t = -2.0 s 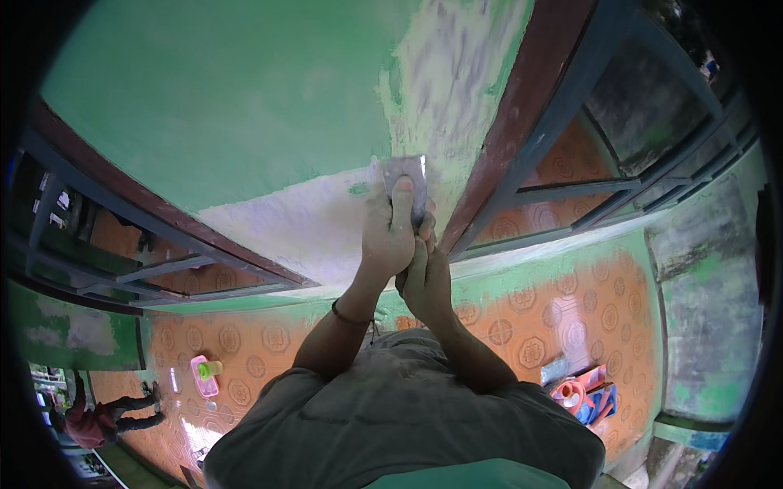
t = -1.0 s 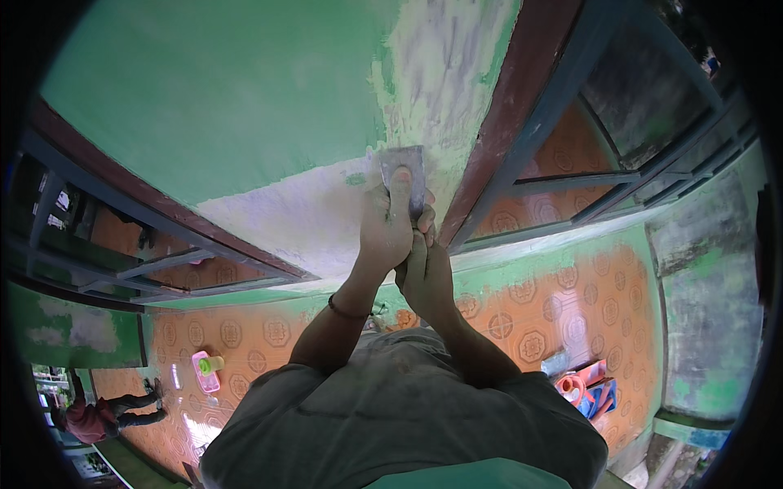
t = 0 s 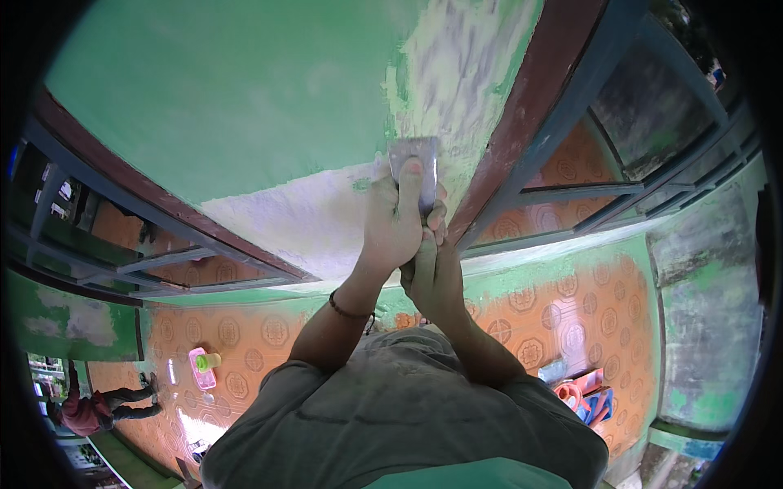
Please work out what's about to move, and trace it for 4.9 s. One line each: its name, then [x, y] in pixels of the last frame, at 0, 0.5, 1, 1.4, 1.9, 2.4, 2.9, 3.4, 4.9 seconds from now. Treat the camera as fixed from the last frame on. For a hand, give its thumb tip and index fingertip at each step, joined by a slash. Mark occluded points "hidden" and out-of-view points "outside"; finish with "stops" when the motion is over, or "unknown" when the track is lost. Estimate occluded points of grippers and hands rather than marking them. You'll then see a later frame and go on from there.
metal paint scraper: [421, 198] [416, 183] [417, 199] [418, 202] [428, 191] [427, 206] [435, 164] [417, 201] [427, 180]
left hand: [409, 149]/[439, 188] [408, 145]/[434, 188] [406, 164]/[434, 200] [408, 152]/[434, 189] [418, 167]/[437, 190] [418, 151]/[437, 169] [427, 137]/[447, 172] [407, 151]/[436, 193] [412, 140]/[443, 182]
right hand: [418, 226]/[402, 255] [417, 224]/[407, 257] [417, 233]/[403, 262] [422, 223]/[405, 250] [436, 225]/[421, 251] [446, 212]/[429, 225] [440, 209]/[425, 247] [421, 226]/[409, 257] [427, 220]/[412, 249]

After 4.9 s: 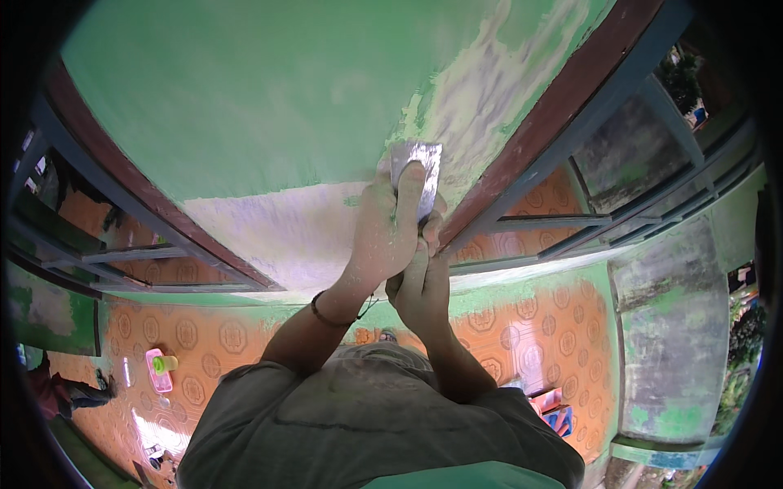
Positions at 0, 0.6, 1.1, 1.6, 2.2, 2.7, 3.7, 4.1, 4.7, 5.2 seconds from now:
metal paint scraper: [418, 203] [430, 189] [420, 215] [427, 246] [498, 170] [531, 117] [489, 122] [470, 143] [481, 141] [444, 168]
left hand: [412, 164]/[434, 207] [421, 161]/[441, 204] [416, 167]/[437, 210] [422, 245]/[425, 263] [346, 238]/[351, 218] [242, 166]/[253, 143] [223, 195]/[233, 172] [222, 196]/[232, 171] [228, 190]/[237, 166] [227, 188]/[239, 167]
right hand: [413, 242]/[394, 268] [417, 242]/[397, 260] [412, 248]/[400, 262] [427, 274]/[425, 263] [491, 175]/[492, 160] [502, 73]/[528, 74] [469, 82]/[470, 89] [466, 95]/[467, 97] [452, 118]/[450, 123] [461, 118]/[456, 123]

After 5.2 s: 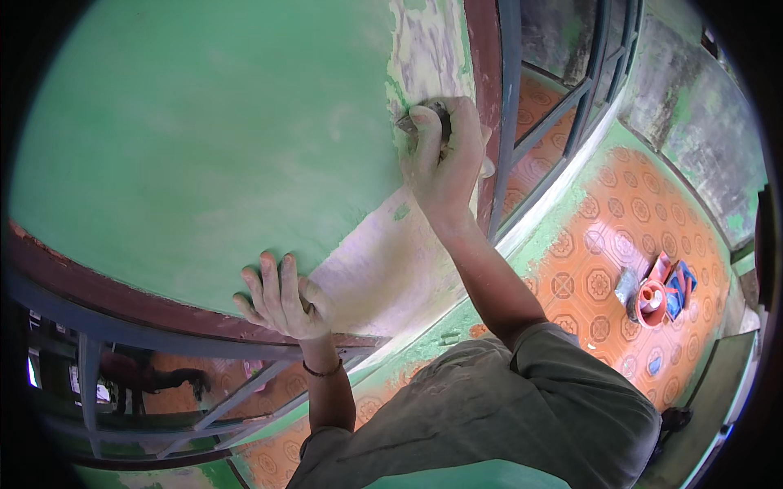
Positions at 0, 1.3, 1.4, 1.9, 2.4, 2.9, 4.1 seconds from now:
metal paint scraper: [445, 134] [443, 130] [437, 171] [430, 205] [447, 282] [476, 67] [447, 43]
left hand: [290, 279]/[288, 255] [292, 279]/[287, 254] [292, 279]/[286, 254] [295, 276]/[287, 253] [360, 181]/[326, 136] [440, 259]/[437, 222] [410, 230]/[396, 197]
right hand: [426, 90]/[426, 96] [414, 137]/[415, 141] [411, 151]/[411, 157] [409, 196]/[410, 200] [428, 237]/[431, 248] [447, 54]/[454, 45] [351, 38]/[362, 9]

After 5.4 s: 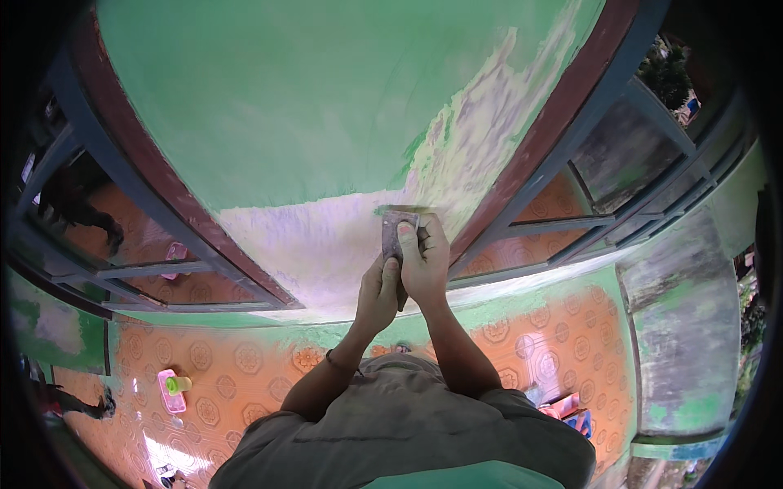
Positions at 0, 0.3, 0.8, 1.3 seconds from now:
metal paint scraper: [398, 251] [396, 235] [405, 225] [406, 206]
left hand: [391, 257]/[409, 260] [388, 245]/[406, 258] [397, 232]/[417, 250] [398, 225]/[419, 245]
right hand: [407, 223]/[404, 226] [400, 233]/[384, 242] [411, 215]/[389, 233] [414, 203]/[390, 225]

